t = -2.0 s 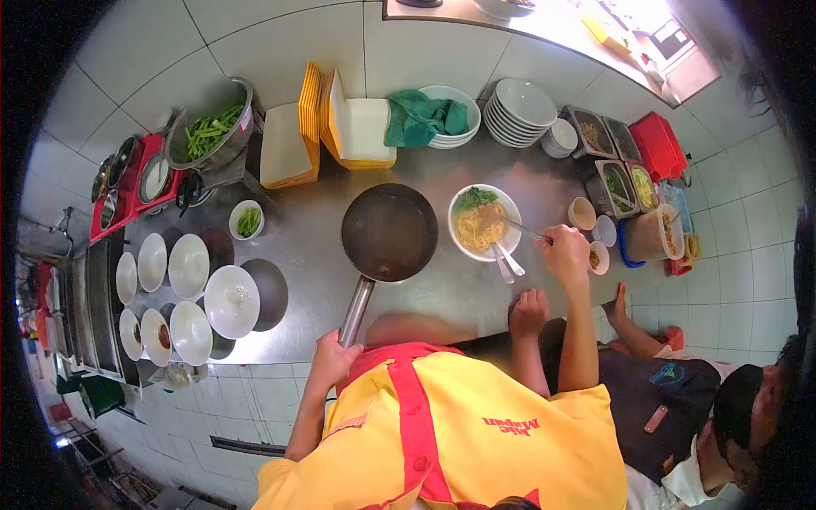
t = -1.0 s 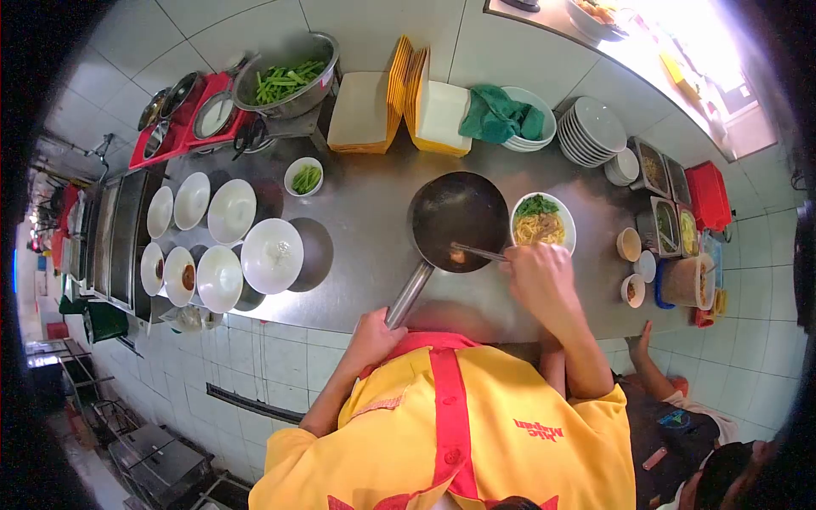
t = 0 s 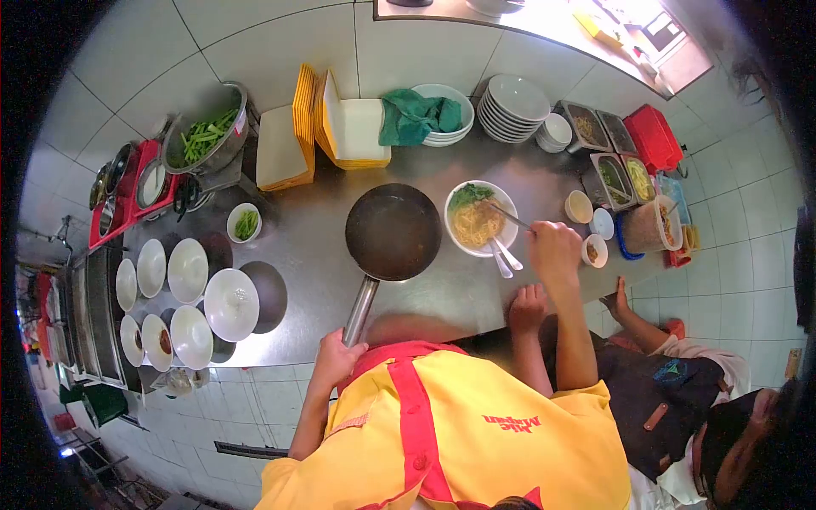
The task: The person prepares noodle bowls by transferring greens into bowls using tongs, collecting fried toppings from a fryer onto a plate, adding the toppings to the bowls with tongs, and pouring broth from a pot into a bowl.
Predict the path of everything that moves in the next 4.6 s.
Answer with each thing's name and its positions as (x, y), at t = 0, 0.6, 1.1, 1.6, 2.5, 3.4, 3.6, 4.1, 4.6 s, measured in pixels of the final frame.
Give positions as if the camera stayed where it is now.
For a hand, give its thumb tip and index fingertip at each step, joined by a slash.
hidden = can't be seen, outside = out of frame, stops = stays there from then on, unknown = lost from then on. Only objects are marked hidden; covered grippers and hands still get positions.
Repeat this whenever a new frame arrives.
black saucepan with steel handle: (393, 235) (393, 235) (397, 234) (393, 230) (387, 234) (387, 233) (388, 231) (474, 203) (596, 196)
metal tongs: (514, 218) (504, 223) (478, 230) (450, 237) (508, 225) (507, 223) (519, 219) (571, 282) (557, 346)
left hand: (366, 346)/(358, 343) (366, 346)/(358, 344) (365, 344)/(356, 341) (367, 343)/(358, 338) (361, 345)/(353, 343) (359, 351)/(349, 348) (357, 349)/(346, 345) (376, 304)/(364, 297) (501, 237)/(496, 227)
right hand: (527, 233)/(535, 235) (515, 241)/(528, 240) (449, 251)/(452, 255) (475, 247)/(483, 246) (524, 239)/(535, 238) (520, 237)/(531, 234) (533, 235)/(545, 234) (560, 301)/(565, 302) (548, 360)/(551, 362)

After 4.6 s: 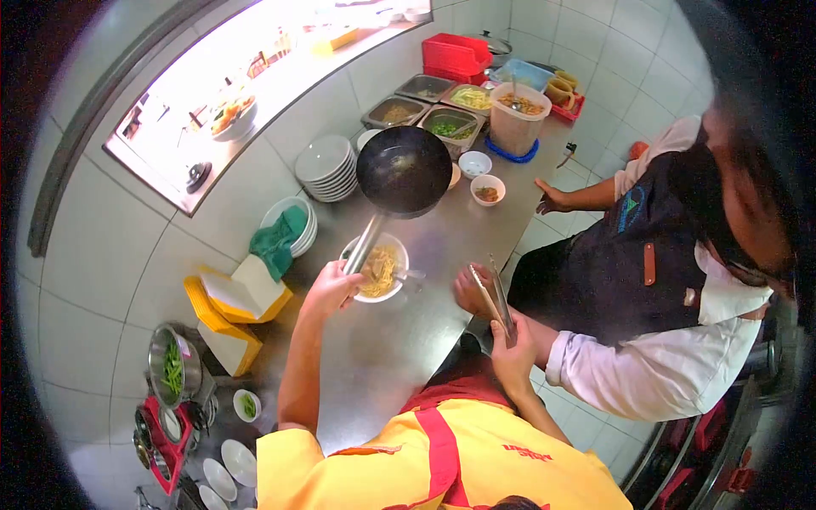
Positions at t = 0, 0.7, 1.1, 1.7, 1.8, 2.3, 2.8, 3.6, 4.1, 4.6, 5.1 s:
black saucepan with steel handle: (403, 175) (460, 150) (467, 146) (474, 153) stops
metal tongs: (496, 303) (533, 280) (531, 277) stops
left hand: (368, 279)/(360, 276) (420, 227)/(410, 228) (424, 221)/(412, 224) (426, 224)/(413, 225) (428, 224)/(414, 224) (427, 221)/(413, 219) stops
right hand: (497, 322)/(506, 318) (529, 302)/(539, 299) (530, 294)/(539, 290) stops

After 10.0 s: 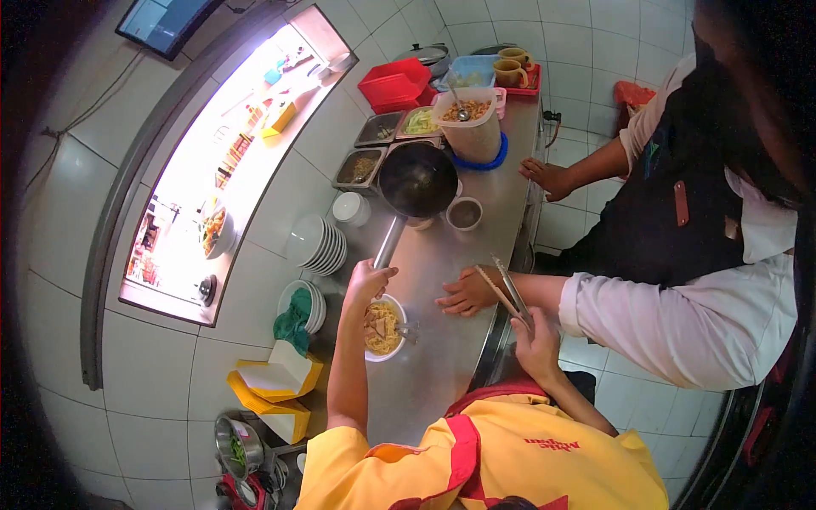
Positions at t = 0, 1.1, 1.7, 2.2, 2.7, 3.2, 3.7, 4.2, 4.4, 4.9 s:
black saucepan with steel handle: (416, 184) (326, 228) (366, 228) (374, 239) stops
metal tongs: (510, 296) hidden (441, 248) (480, 246) (496, 265) (495, 270) (493, 278) (492, 279) (490, 279) (485, 278)
small cream bowl: (420, 223) (420, 223) (420, 257) stops
left hand: (395, 269)/(383, 273) (329, 318)/(321, 320) (353, 318)/(348, 318) (355, 326)/(348, 324) stops
right hand: (515, 321)/(525, 313) (439, 237)/(443, 234) (454, 262)/(459, 258) (487, 266)/(499, 268) (504, 287)/(514, 286) (504, 292)/(513, 291) (501, 299)/(510, 294) (500, 302)/(508, 296) (499, 301)/(508, 297) (496, 301)/(501, 290)

